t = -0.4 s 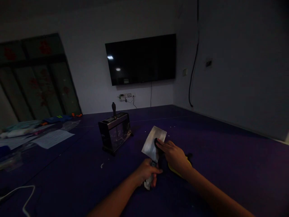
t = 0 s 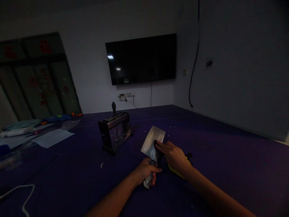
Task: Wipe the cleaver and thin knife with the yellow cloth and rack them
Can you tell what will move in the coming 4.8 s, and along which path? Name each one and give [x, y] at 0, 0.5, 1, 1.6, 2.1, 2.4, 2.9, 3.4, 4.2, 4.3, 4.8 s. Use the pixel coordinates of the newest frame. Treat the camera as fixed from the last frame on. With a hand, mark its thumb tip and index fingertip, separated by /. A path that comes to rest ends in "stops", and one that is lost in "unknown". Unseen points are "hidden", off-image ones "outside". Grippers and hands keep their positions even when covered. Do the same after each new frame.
steel cleaver with pale handle: [152, 149] [157, 153] [150, 149] [155, 150] [151, 149] [146, 149] [157, 151] [141, 144] [149, 142] [150, 143] [154, 147]
left hand: [163, 171]/[157, 169] [166, 179]/[160, 176] [161, 167]/[156, 168] [165, 176]/[159, 176] [163, 168]/[158, 172] [159, 161]/[153, 168] [166, 176]/[161, 176] [148, 156]/[148, 157] [149, 156]/[143, 152] [150, 157]/[143, 152] [154, 157]/[147, 156]
right hand: [168, 153]/[155, 147] [163, 153]/[152, 147] [165, 154]/[153, 149] [161, 157]/[149, 152] [159, 158]/[149, 153] [161, 158]/[150, 156] [158, 160]/[147, 156] [168, 151]/[157, 144] [168, 140]/[164, 146] [165, 141]/[164, 148] [162, 144]/[165, 149]

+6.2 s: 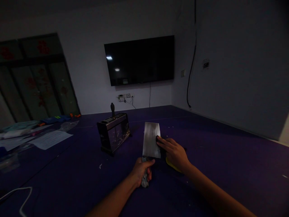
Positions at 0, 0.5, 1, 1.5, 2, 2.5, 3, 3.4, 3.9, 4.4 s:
steel cleaver with pale handle: [151, 148] [149, 147] [144, 146] [146, 146] [146, 147] [149, 148] [152, 149] [148, 147] [149, 147] [154, 151]
left hand: [155, 160]/[150, 170] [153, 162]/[148, 167] [148, 161]/[146, 163] [148, 162]/[146, 163] [148, 162]/[146, 165] [150, 165]/[147, 167] [152, 167]/[147, 170] [150, 164]/[147, 166] [149, 164]/[145, 168] [152, 170]/[147, 169]
right hand: [170, 150]/[157, 144] [168, 153]/[154, 147] [165, 158]/[150, 154] [166, 158]/[152, 154] [166, 158]/[152, 154] [170, 155]/[155, 150] [172, 151]/[158, 146] [168, 157]/[153, 152] [168, 156]/[154, 151] [175, 147]/[163, 139]

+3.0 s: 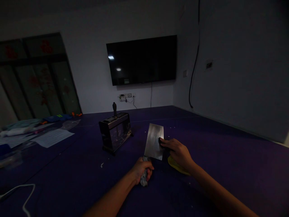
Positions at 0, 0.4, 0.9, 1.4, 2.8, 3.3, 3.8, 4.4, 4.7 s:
steel cleaver with pale handle: [153, 149] [149, 147] [150, 147] [156, 151] [157, 153] [151, 148] [151, 148] [158, 154] [159, 154]
left hand: [153, 167]/[148, 169] [151, 164]/[147, 166] [150, 164]/[146, 168] [153, 170]/[148, 169] [154, 172]/[149, 171] [151, 166]/[148, 166] [151, 165]/[147, 168] [154, 173]/[150, 172] [155, 173]/[150, 173]
right hand: [173, 152]/[160, 146] [169, 157]/[155, 152] [170, 156]/[156, 151] [176, 148]/[164, 139] [179, 145]/[167, 136] [167, 160]/[152, 154] [166, 159]/[152, 156] [178, 145]/[166, 137] [176, 147]/[163, 138]

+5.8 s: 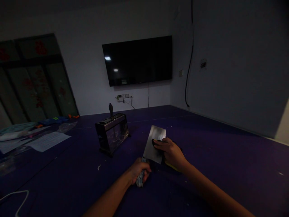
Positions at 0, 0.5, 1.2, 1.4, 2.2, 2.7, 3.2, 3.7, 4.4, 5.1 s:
steel cleaver with pale handle: [153, 151] [157, 155] [148, 149] [148, 148] [157, 156] [151, 150] [151, 150] [158, 157] [151, 150] [158, 156]
left hand: [150, 170]/[146, 171] [154, 175]/[151, 176] [149, 165]/[147, 167] [148, 165]/[148, 166] [154, 176]/[150, 175] [151, 168]/[148, 169] [151, 169]/[148, 169] [154, 177]/[151, 177] [151, 168]/[148, 170] [154, 176]/[151, 176]
right hand: [167, 152]/[153, 147] [175, 144]/[164, 136] [160, 159]/[146, 158] [158, 159]/[146, 160] [175, 144]/[163, 136] [163, 156]/[149, 153] [162, 157]/[149, 154] [175, 144]/[164, 136] [160, 159]/[147, 156] [171, 148]/[158, 141]

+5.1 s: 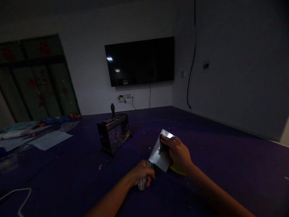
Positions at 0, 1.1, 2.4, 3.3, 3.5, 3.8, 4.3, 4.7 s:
steel cleaver with pale handle: [159, 157] [152, 151] [159, 157] [150, 150] [147, 149] [148, 149] [156, 154] [159, 156]
yellow cloth with dark backing: [176, 161] [172, 161] [174, 161] [171, 159] [170, 159] [170, 159] [175, 161] [177, 161]
left hand: [155, 177]/[152, 177] [152, 169]/[151, 171] [155, 177]/[153, 176] [150, 167]/[150, 168] [149, 164]/[148, 166] [149, 166]/[147, 168] [153, 174]/[149, 173] [154, 177]/[151, 176]
right hand: [173, 149]/[160, 141] [158, 161]/[146, 158] [171, 150]/[157, 143] [162, 158]/[148, 157] [164, 157]/[150, 154] [165, 156]/[151, 153] [176, 147]/[163, 139] [178, 145]/[167, 136]

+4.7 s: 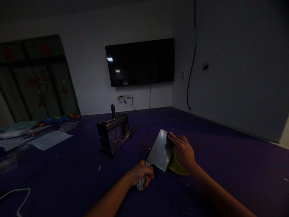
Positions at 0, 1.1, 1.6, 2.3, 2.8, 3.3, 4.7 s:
steel cleaver with pale handle: [158, 157] [156, 154] [160, 159] [153, 152] [158, 156] [151, 151] [153, 151]
yellow cloth with dark backing: [176, 162] [175, 162] [175, 161] [174, 161] [173, 159] [173, 161] [171, 160]
left hand: [154, 177]/[150, 177] [154, 174]/[151, 175] [155, 180]/[154, 179] [152, 171]/[149, 172] [155, 178]/[153, 176] [151, 169]/[148, 171] [153, 172]/[152, 174]
right hand: [177, 146]/[167, 137] [175, 147]/[165, 139] [170, 149]/[158, 142] [172, 149]/[161, 142] [167, 151]/[154, 144] [169, 151]/[157, 144] [159, 157]/[147, 153]

